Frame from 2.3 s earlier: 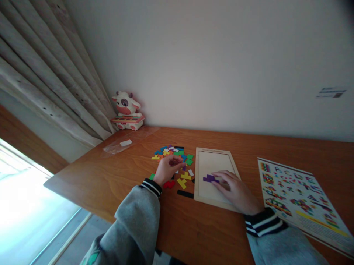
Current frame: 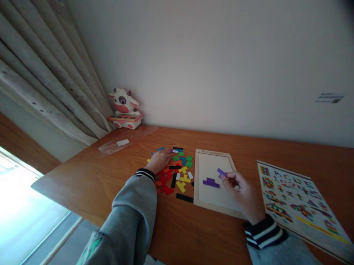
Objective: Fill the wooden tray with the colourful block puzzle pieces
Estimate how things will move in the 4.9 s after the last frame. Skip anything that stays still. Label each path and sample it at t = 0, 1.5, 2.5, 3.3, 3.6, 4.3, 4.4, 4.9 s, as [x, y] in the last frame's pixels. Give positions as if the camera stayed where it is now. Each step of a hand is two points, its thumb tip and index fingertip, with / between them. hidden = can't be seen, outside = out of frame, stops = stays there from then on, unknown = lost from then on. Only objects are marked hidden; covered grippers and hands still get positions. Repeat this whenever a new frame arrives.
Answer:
purple L-shaped block: [222, 174] [220, 178] [219, 181] [225, 179] [223, 178] [225, 183] [222, 189] [216, 194]
purple L-shaped block: hidden hidden [212, 182] [210, 192] stops
left hand: [171, 157]/[173, 158] [186, 163]/[188, 161] [216, 188]/[212, 183] [209, 194]/[209, 192] [211, 203]/[213, 201] [210, 203]/[212, 201] stops
right hand: [223, 178]/[224, 181] [223, 183]/[223, 181] [217, 184]/[215, 183] [225, 180]/[223, 175] [224, 182]/[221, 175] [224, 185]/[220, 182] [221, 190]/[218, 190] [219, 196]/[214, 194]

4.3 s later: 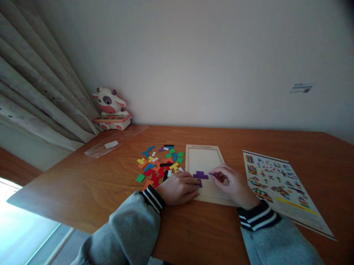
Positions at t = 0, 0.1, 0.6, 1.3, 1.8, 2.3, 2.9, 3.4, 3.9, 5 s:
purple L-shaped block: [213, 175] [211, 181] [205, 186] stops
left hand: [199, 195]/[201, 193] [199, 195]/[202, 193] [198, 193]/[202, 192] [197, 191]/[202, 186] [197, 192]/[203, 184] [197, 193]/[203, 184] [200, 187]/[203, 175] [200, 187]/[202, 176] [200, 188]/[202, 177] [163, 166]/[165, 163]
right hand: [212, 177]/[209, 174] [210, 182]/[207, 182] [208, 187]/[203, 186] [206, 183]/[202, 175] [206, 183]/[202, 179] [206, 183]/[202, 178] [205, 186]/[200, 171] [205, 186]/[200, 171] [205, 186]/[199, 171] [214, 178]/[211, 171]

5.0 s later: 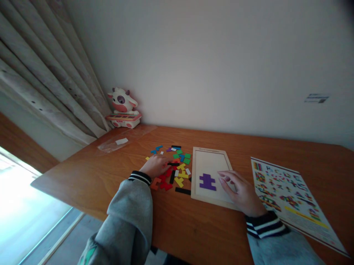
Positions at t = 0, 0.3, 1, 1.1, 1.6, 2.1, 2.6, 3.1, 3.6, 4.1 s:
black bar block: [174, 164] [177, 162] [206, 169] [207, 169] stops
left hand: [170, 165]/[173, 163] [173, 165]/[176, 162] [204, 172]/[206, 171] [207, 178]/[207, 174] [205, 195]/[207, 177] [205, 195]/[206, 177] [203, 191]/[204, 173] [202, 191]/[203, 173] [200, 186]/[200, 170] [188, 185]/[184, 177]
right hand: [221, 181]/[219, 174] [222, 180]/[218, 174] [211, 169]/[209, 169] [211, 169]/[208, 169] [209, 184]/[207, 174] [208, 188]/[207, 174] [209, 186]/[208, 172] [210, 187]/[208, 173] [212, 185]/[211, 169] [221, 172]/[220, 166]

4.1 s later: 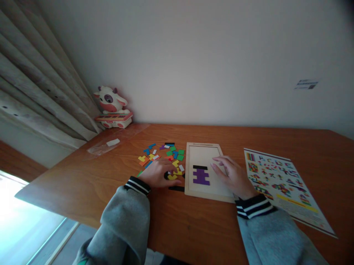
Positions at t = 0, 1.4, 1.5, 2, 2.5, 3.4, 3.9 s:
black bar block: [176, 188] [176, 188] [176, 188] [175, 192] [207, 193] [192, 162] [192, 163]
left hand: [180, 183]/[176, 175] [163, 188]/[164, 178] [167, 195]/[169, 186] [166, 193]/[173, 192] [197, 194]/[204, 194] [186, 165]/[186, 164] [187, 165]/[186, 164]
right hand: [213, 166]/[213, 160] [216, 199]/[213, 183] [216, 199]/[213, 184] [218, 200]/[215, 187] [216, 200]/[211, 193] [210, 169]/[206, 168] [204, 165]/[202, 163]

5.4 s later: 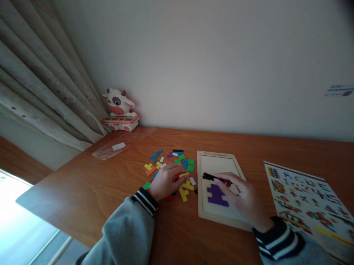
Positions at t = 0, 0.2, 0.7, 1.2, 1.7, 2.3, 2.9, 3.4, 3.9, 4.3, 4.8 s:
black bar block: [210, 177] [206, 184] [184, 213] stops
black bar block: [210, 175] [205, 184] [189, 211] [196, 225] stops
yellow T-shaped block: [188, 185] [188, 185] [188, 185] [193, 184] [197, 181] [198, 182] [200, 184] [221, 167] [207, 177] [206, 180] [208, 181]
left hand: [188, 178]/[189, 175] [180, 178]/[183, 175] [185, 186]/[188, 185] [190, 187]/[189, 185] [193, 183]/[192, 180] [187, 176]/[188, 172] [197, 189]/[199, 180] [203, 197]/[209, 192] [211, 219]/[218, 202] stops
right hand: [217, 182]/[214, 177] [212, 192]/[205, 185] [189, 227]/[185, 218] [187, 247]/[182, 217] [209, 189]/[205, 182] [206, 197]/[201, 193] [205, 190]/[204, 187] [225, 170]/[222, 164] [211, 175]/[209, 175] [210, 178]/[208, 178] [213, 177]/[210, 180]

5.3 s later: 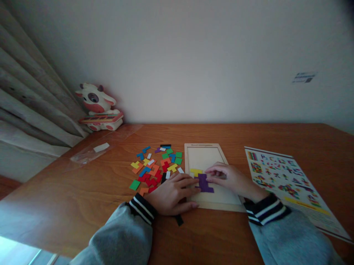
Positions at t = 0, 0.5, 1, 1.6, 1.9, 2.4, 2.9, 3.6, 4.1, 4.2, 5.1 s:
yellow T-shaped block: [136, 164] [136, 164] [136, 164] [136, 164] [136, 164] [140, 163] [146, 162] [206, 182] [209, 172] [208, 172] [205, 175]
left hand: [197, 207]/[203, 192] [196, 205]/[202, 186] [196, 202]/[201, 181] [196, 203]/[201, 185] [173, 171]/[174, 165] [139, 163]/[140, 162] [153, 159]/[151, 152] [200, 187]/[209, 178] [203, 196]/[209, 187] [204, 198]/[209, 187] [201, 200]/[207, 187]
right hand: [207, 178]/[205, 175] [206, 183]/[203, 174] [206, 189]/[204, 175] [206, 183]/[204, 176] [207, 176]/[205, 175] [208, 174]/[205, 174] [211, 167]/[207, 167] [203, 176]/[199, 169] [211, 167]/[209, 167] [210, 168]/[207, 169] [206, 190]/[201, 172]

